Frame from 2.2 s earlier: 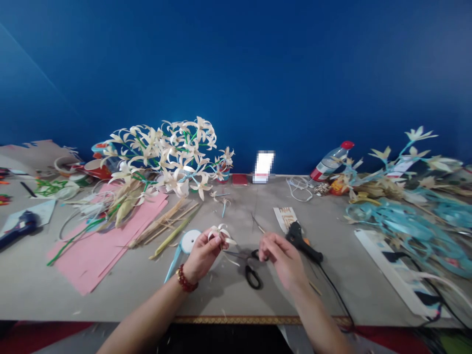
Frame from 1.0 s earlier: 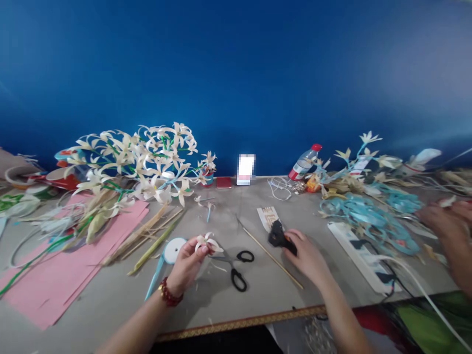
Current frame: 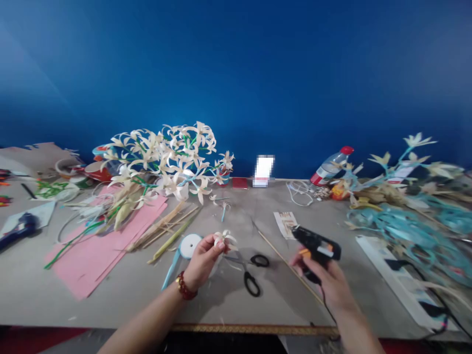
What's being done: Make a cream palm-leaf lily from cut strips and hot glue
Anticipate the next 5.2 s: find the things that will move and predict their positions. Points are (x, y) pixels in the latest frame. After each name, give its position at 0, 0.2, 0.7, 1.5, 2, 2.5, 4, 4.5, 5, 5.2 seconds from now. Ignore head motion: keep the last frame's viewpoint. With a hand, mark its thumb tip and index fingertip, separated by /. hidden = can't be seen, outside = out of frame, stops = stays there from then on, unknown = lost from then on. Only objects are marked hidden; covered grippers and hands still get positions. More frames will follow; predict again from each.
black hot glue gun: (317, 246) (270, 275) (243, 267) (243, 265) (243, 266) (242, 265) (294, 242) stops
right hand: (306, 255)/(298, 254) (264, 280)/(258, 278) (243, 273)/(240, 264) (242, 270)/(242, 265) (242, 269)/(242, 264) (242, 270)/(242, 265) (263, 258)/(258, 253) (248, 256)/(240, 256) (244, 251)/(239, 254) (241, 251)/(237, 254)

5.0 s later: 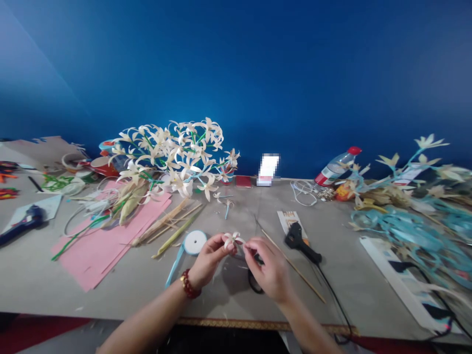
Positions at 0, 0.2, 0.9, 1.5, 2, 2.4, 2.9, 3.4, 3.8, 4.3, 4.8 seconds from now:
cream palm-leaf lily: (232, 240) (232, 239) (232, 240) (233, 240) (234, 242) (234, 242) (234, 242) (233, 242) (237, 251) (239, 257) (241, 258)
left hand: (233, 245)/(230, 250) (234, 246)/(232, 249) (232, 247)/(230, 251) (234, 245)/(232, 251) (235, 246)/(233, 253) (236, 247)/(233, 253) (236, 247)/(233, 254) (234, 247)/(234, 253) (234, 254)/(233, 257) (235, 257)/(242, 263) (237, 258)/(242, 261)
right hand: (249, 249)/(245, 251) (247, 248)/(243, 251) (240, 251)/(241, 252) (257, 257)/(257, 261) (245, 244)/(244, 248) (243, 243)/(243, 248) (243, 244)/(242, 248) (245, 245)/(244, 233) (242, 254)/(245, 252) (241, 259)/(244, 257) (246, 257)/(246, 256)

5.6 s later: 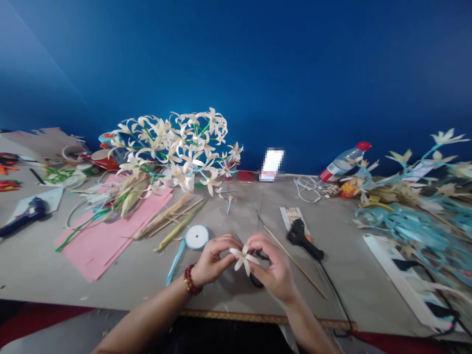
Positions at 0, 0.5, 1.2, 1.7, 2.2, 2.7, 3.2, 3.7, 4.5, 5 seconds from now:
cream palm-leaf lily: (243, 257) (242, 250) (233, 230) (233, 233) (241, 247) (180, 210) (190, 229) (177, 228) (199, 213) (201, 215)
left hand: (239, 256)/(244, 260) (239, 252)/(240, 255) (233, 237)/(232, 240) (233, 241)/(231, 242) (241, 257)/(238, 256) (181, 220)/(178, 219) (189, 237)/(186, 239) (179, 235)/(177, 237) (203, 222)/(201, 226) (206, 228)/(203, 232)
right hand: (247, 258)/(248, 255) (247, 255)/(247, 253) (252, 241)/(249, 247) (265, 241)/(264, 254) (254, 257)/(249, 255) (360, 269)/(355, 281) (276, 265)/(273, 266) (237, 290)/(236, 294) (207, 279)/(206, 261) (209, 270)/(201, 270)

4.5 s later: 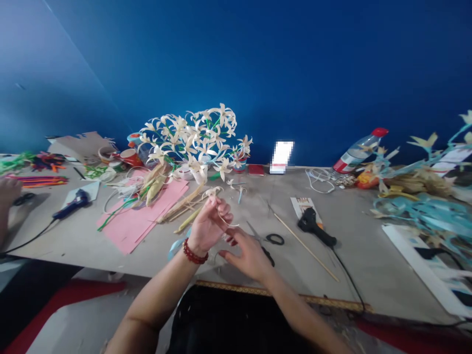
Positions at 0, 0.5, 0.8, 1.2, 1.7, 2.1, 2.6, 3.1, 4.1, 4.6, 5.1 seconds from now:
cream palm-leaf lily: (214, 194) (215, 194) (199, 209) (217, 225) (240, 220) (255, 224) (255, 226) (245, 218) (273, 217) (275, 213) (274, 213)
left hand: (217, 201)/(215, 205) (220, 204)/(217, 208) (198, 217)/(197, 221) (211, 230)/(209, 228) (239, 224)/(237, 229) (255, 230)/(254, 231) (256, 231)/(255, 231) (247, 224)/(248, 222) (219, 229)/(219, 233) unknown
right hand: (222, 254)/(220, 239) (222, 249)/(215, 249) (271, 229)/(262, 227) (274, 228)/(266, 223) (271, 229)/(260, 227) (272, 225)/(260, 219) (271, 223)/(258, 216) (282, 230)/(281, 231) (273, 231)/(272, 234) (274, 226)/(272, 225) (272, 226)/(271, 230)

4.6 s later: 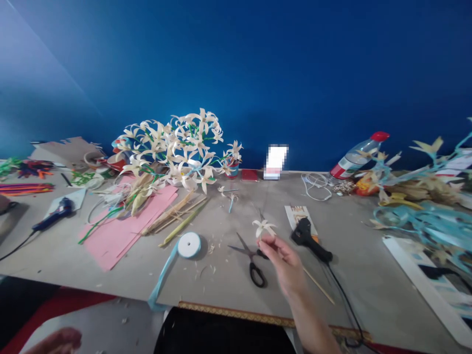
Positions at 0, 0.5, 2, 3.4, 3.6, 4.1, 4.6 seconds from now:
cream palm-leaf lily: (263, 227) (262, 228) (245, 252) (238, 249) (247, 243) (247, 244) (234, 229)
right hand: (261, 243)/(261, 241) (259, 244)/(259, 247) (242, 266)/(241, 266) (238, 257)/(237, 257) (245, 251)/(245, 253) (247, 251)/(247, 253) (230, 240)/(230, 235)

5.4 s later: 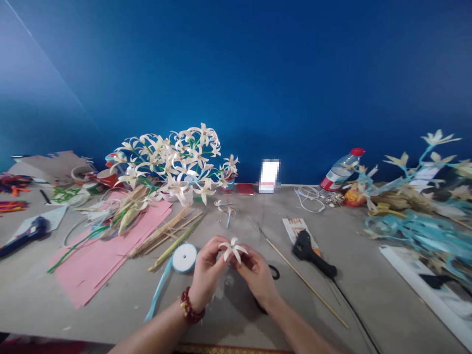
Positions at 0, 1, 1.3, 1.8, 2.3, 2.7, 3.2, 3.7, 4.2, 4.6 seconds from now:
cream palm-leaf lily: (232, 249) (235, 248) (231, 242) (237, 249) (239, 258) (224, 277) (224, 287) (226, 298) (223, 242) (233, 247)
yellow-green palm leaf strip: (176, 244) (176, 244) (176, 244) (176, 244) (176, 244) (176, 244) (176, 244) (168, 241) (233, 251) (241, 236)
left hand: (233, 250)/(235, 257) (233, 253)/(234, 256) (230, 249)/(229, 248) (234, 254)/(231, 259) (235, 264)/(234, 263) (221, 288)/(227, 283) (215, 299)/(227, 292) (219, 306)/(227, 299) (222, 250)/(222, 248) (233, 252)/(232, 256)
right hand: (232, 258)/(230, 257) (234, 257)/(231, 257) (231, 257)/(234, 262) (255, 249)/(253, 256) (260, 269)/(253, 266) (208, 235)/(202, 234) (187, 238)/(182, 236) (188, 236)/(185, 236) (246, 243)/(241, 245) (254, 242)/(247, 240)

